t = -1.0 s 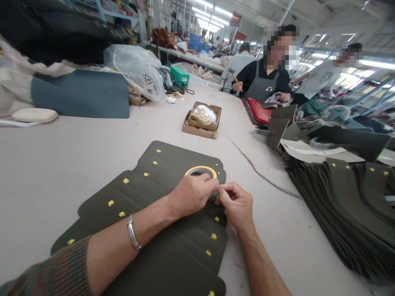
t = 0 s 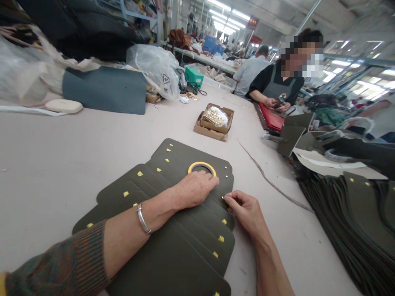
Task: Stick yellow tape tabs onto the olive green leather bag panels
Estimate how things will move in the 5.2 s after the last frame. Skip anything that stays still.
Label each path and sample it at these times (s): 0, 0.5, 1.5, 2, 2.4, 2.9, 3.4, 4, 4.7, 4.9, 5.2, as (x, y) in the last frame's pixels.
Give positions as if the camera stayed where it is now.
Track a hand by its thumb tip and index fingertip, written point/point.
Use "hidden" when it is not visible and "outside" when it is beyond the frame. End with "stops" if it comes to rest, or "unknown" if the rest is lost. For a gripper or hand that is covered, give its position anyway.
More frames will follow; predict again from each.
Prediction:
yellow tape roll: (202, 172) (201, 172) (209, 177) (206, 174) (205, 171) (203, 169) (199, 169) (198, 170) (206, 171) (206, 171) (205, 168)
left hand: (212, 187)/(212, 187) (212, 187)/(212, 187) (220, 190)/(230, 177) unknown
right hand: (226, 197)/(226, 203) (226, 197)/(227, 195) (230, 192)/(227, 188) (224, 191)/(220, 188) (224, 187)/(220, 183) (230, 179)/(229, 182) (226, 181)/(227, 181) (225, 181)/(224, 186) (224, 184)/(219, 184) (224, 185)/(220, 185) (224, 179)/(223, 181)

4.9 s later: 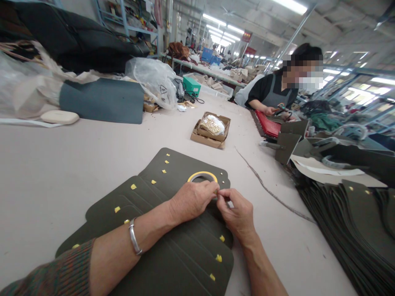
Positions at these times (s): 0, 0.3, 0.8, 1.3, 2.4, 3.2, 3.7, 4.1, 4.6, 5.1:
yellow tape roll: (202, 182) (202, 179) (199, 174) (194, 176) (195, 179) (205, 184) (203, 181) (199, 178) (196, 178) (195, 179)
left hand: (213, 196)/(217, 193) (214, 192)/(214, 195) (209, 187)/(210, 187) (205, 190)/(207, 189) (209, 191)/(208, 191) (215, 199)/(224, 186) (216, 194)/(215, 197) (211, 193)/(211, 194) (206, 191)/(208, 193) (205, 192)/(208, 193)
right hand: (221, 197)/(217, 197) (221, 190)/(220, 193) (225, 186)/(224, 187) (223, 199)/(223, 204) (219, 201)/(217, 203) (221, 200)/(215, 199) (222, 195)/(220, 196) (226, 188)/(226, 191) (222, 187)/(223, 189) (222, 188)/(221, 192)

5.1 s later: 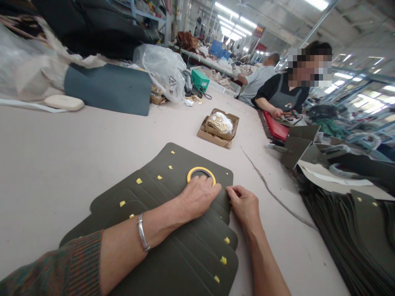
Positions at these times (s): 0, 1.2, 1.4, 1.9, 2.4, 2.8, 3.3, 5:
yellow tape roll: (201, 178) (208, 178) (208, 177) (205, 179) (202, 178) (199, 177) (214, 181) hidden
left hand: (211, 191)/(213, 193) (220, 193)/(219, 193) (222, 195)/(220, 196) (213, 195)/(213, 196) (211, 193)/(212, 194) (209, 190)/(212, 195) (221, 193)/(232, 181) unknown
right hand: (228, 188)/(226, 192) (226, 197)/(223, 196) (227, 192)/(227, 195) (227, 193)/(226, 197) (227, 192)/(228, 190) (224, 191)/(220, 192) (232, 191)/(227, 186) (228, 189)/(225, 189)

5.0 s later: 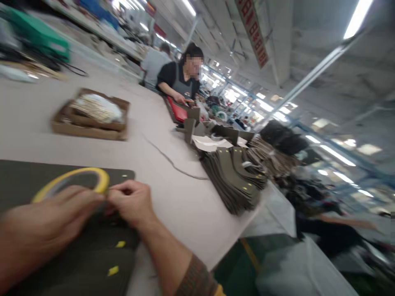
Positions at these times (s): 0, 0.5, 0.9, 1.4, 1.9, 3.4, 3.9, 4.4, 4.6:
yellow tape roll: hidden (71, 191) (70, 193) (68, 194) (62, 189) hidden hidden hidden hidden
stack of olive green leather panels: (65, 234) (65, 234) (65, 234) (65, 234) (65, 234) outside hidden hidden outside
right hand: (113, 192)/(111, 194) (122, 177)/(126, 183) (122, 177)/(124, 178) (123, 177)/(125, 182) (120, 173)/(126, 170) (26, 201)/(60, 196) unknown

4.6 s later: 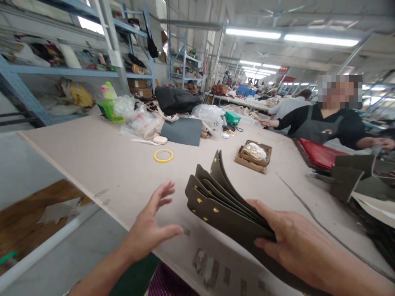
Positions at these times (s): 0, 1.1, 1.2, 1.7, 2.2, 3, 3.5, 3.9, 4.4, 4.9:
stack of olive green leather panels: (241, 226) (249, 228) (248, 228) (239, 219) stops
left hand: (184, 228)/(174, 188) (226, 216)/(239, 204) (227, 217)/(243, 204) (230, 223)/(250, 206) (230, 221)/(250, 205) (232, 221)/(252, 206) (231, 220)/(251, 205) stops
right hand: (260, 241)/(241, 209) (314, 290)/(334, 269) (304, 284)/(310, 267) (270, 258)/(302, 243) (269, 256)/(282, 239) (311, 269)/(296, 235) (294, 240)/(280, 228) (304, 258)/(301, 248) (306, 276)/(301, 265) (280, 249)/(279, 240)

